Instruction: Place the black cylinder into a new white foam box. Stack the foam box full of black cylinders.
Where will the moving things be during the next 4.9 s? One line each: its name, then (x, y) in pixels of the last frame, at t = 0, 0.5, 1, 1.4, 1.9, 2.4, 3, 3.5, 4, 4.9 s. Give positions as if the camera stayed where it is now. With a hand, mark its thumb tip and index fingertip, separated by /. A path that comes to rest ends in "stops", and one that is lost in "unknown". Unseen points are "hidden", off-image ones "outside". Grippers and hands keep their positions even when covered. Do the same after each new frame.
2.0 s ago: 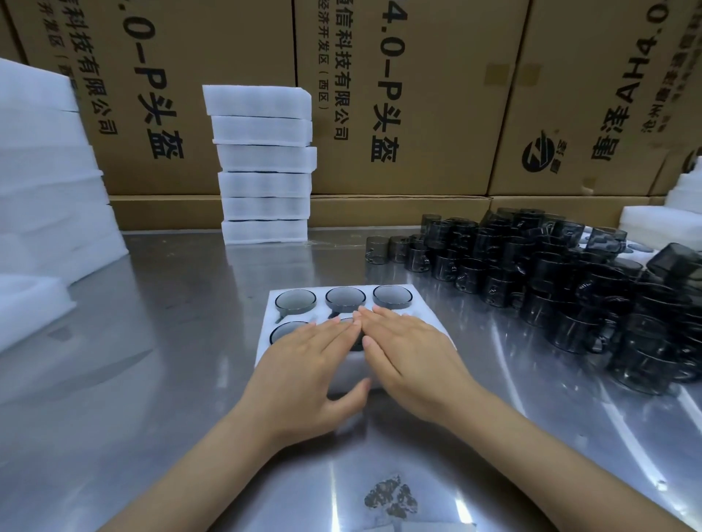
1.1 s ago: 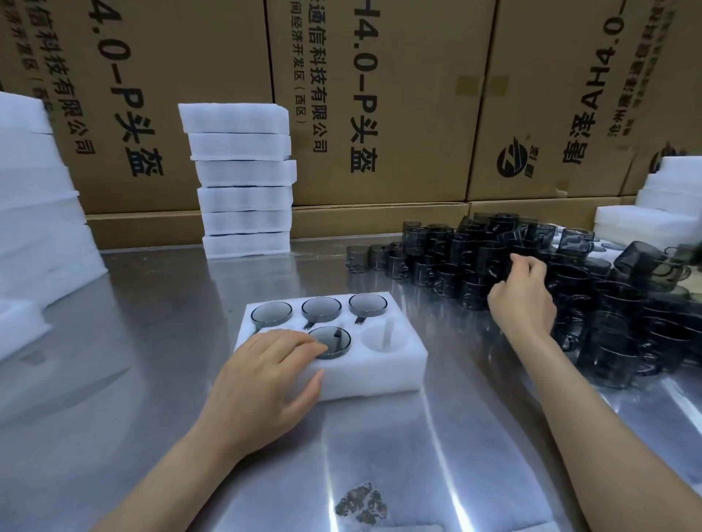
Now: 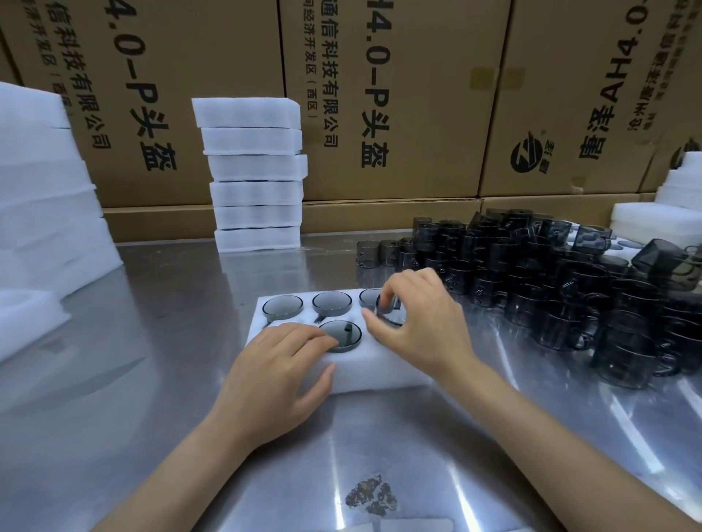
white foam box: (340, 341) (340, 341) (340, 341) (340, 341) (340, 341) (338, 343) (328, 264) (348, 205) (334, 221) (338, 224)
black translucent cylinder cup: (393, 313) (390, 322) (392, 328) (400, 332) (391, 330) (391, 332) (367, 247) (372, 188) (356, 211) (356, 217)
left hand: (329, 362)/(329, 348) (328, 364)/(327, 350) (329, 363)/(329, 350) (399, 371)/(396, 316) (394, 380)/(390, 349) (269, 330)/(236, 312) (277, 269)/(287, 267) (338, 333)/(314, 315) (299, 303)/(306, 305) (317, 317)/(308, 334)
right hand: (365, 310)/(389, 309) (354, 320)/(383, 317) (364, 305)/(383, 309) (413, 326)/(392, 294) (398, 342)/(381, 311) (413, 328)/(422, 358) (371, 254)/(373, 258) (366, 186)/(386, 201) (351, 218)/(351, 217) (333, 235)/(331, 242)

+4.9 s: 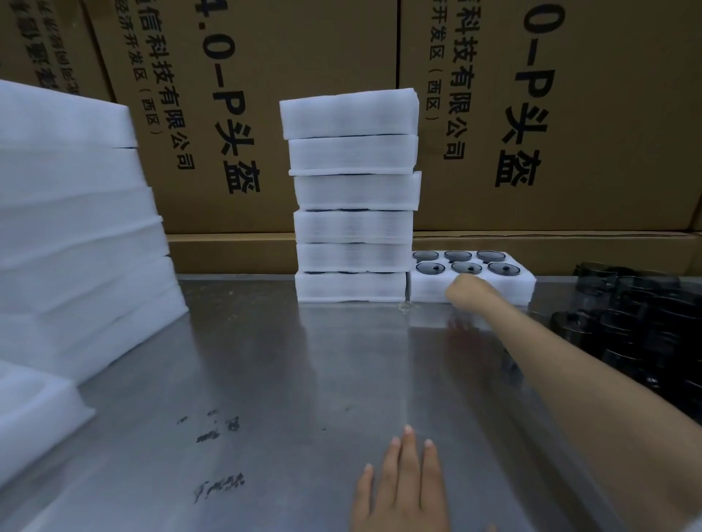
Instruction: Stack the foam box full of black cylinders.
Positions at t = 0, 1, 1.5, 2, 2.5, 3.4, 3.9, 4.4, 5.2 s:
white foam box: (36, 411) (36, 411) (36, 411) outside outside outside outside stops
black translucent cylinder cup: (503, 269) (517, 277) stops
left hand: (464, 489)/(435, 502) outside/(401, 496) outside outside/(195, 460) unknown
right hand: (459, 291)/(456, 301) outside outside outside outside outside outside outside outside

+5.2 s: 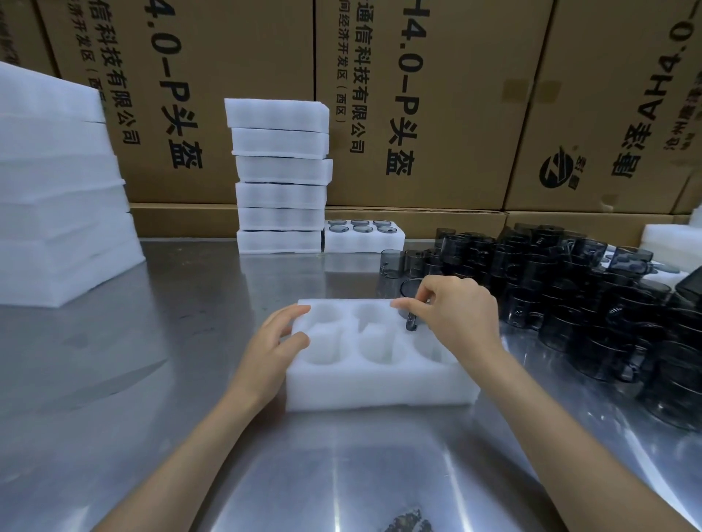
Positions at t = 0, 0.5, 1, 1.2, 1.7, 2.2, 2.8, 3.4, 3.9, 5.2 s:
black translucent cylinder cup: hidden hidden hidden hidden hidden (530, 328) (334, 278) (321, 304) (318, 312) (325, 312)
left hand: (305, 338)/(314, 304) (307, 335)/(315, 301) (406, 324)/(413, 292) (401, 328)/(409, 301) (356, 295)/(366, 295) (282, 301)/(305, 305) (288, 320)/(294, 295) (286, 308)/(296, 289) (306, 324)/(324, 292) (287, 305)/(312, 300)
right hand: (389, 296)/(425, 309) (463, 262)/(443, 288) (440, 307)/(422, 284) (437, 311)/(416, 294) (520, 314)/(541, 299) (517, 315)/(521, 322) (328, 271)/(329, 276) (315, 296)/(310, 303) (329, 313)/(323, 289) (506, 309)/(522, 291)

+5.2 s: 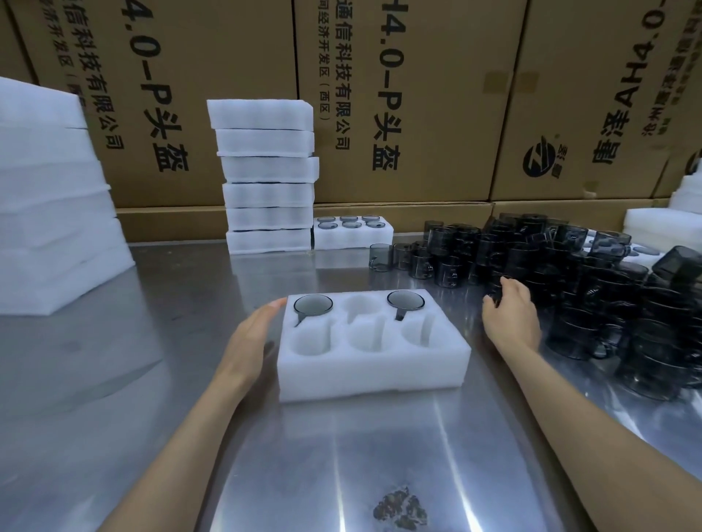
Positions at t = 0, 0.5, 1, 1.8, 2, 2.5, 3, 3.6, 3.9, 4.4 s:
black translucent cylinder cup: (502, 292) (485, 275) (360, 282) (360, 298) (360, 301) stops
black translucent cylinder cup: hidden hidden hidden hidden hidden hidden hidden (509, 259) (500, 259) (362, 289)
left hand: (276, 301)/(300, 295) (280, 301)/(304, 296) (298, 319)/(308, 300) (313, 287)/(313, 259) (353, 306)/(356, 273) (358, 316)/(362, 295) (290, 296)/(296, 294) (288, 297)/(302, 289) stops
right hand: (490, 295)/(505, 278) (477, 266)/(471, 261) (353, 282)/(350, 284) (383, 272)/(368, 251) (370, 294)/(361, 263) (368, 306)/(358, 293) (484, 276)/(492, 259) (501, 273)/(511, 253) (502, 262)/(503, 247) (348, 288)/(368, 292)

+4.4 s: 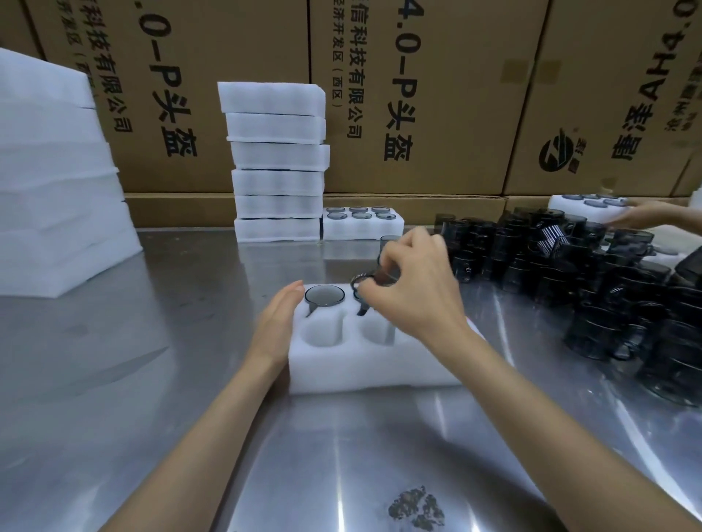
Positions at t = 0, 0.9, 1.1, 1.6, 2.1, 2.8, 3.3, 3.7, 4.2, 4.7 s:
black translucent cylinder cup: (378, 280) (334, 308) (330, 308) (326, 312) (326, 319) (325, 318) (324, 328) stops
left hand: (303, 282)/(315, 284) (307, 285)/(310, 280) (306, 289)/(317, 282) (305, 286)/(313, 281) (304, 285)/(308, 279) (285, 283)/(299, 263) (320, 342)/(333, 338) (320, 345)/(333, 343) (260, 313)/(275, 308) (271, 323)/(285, 316)
right hand: (364, 278)/(385, 283) (304, 299)/(343, 278) (300, 294)/(353, 283) (296, 319)/(347, 296) (306, 330)/(346, 302) (343, 300)/(342, 258) (335, 326)/(316, 303) (329, 328)/(317, 305) (502, 301)/(535, 291) (493, 305)/(518, 297)

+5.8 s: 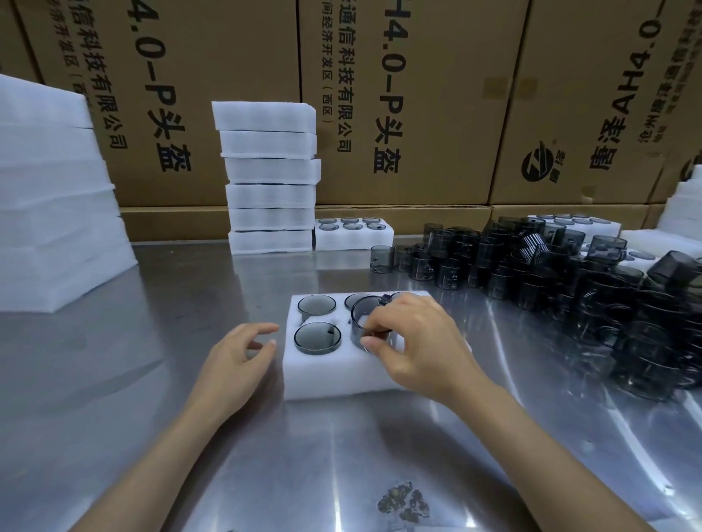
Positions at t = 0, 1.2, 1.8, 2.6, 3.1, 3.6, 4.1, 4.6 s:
black translucent cylinder cup: (373, 321) (372, 336) stops
black translucent cylinder cup: (449, 274) (449, 274) (449, 274) (449, 274) (455, 283) (454, 288) (433, 319) (426, 322)
left hand: (271, 340)/(281, 328) (365, 375)/(367, 343) (369, 368)/(366, 351) (359, 358)/(374, 346) (359, 359)/(373, 346) (375, 368)/(372, 349) (370, 353)/(377, 347) (399, 345)/(402, 315)
right hand: (366, 339)/(371, 339) (389, 336)/(366, 306) (400, 297)/(387, 289) (445, 294)/(447, 279) (455, 293)/(452, 296) (487, 294)/(477, 283) (449, 295)/(433, 287) (437, 306)/(419, 284)

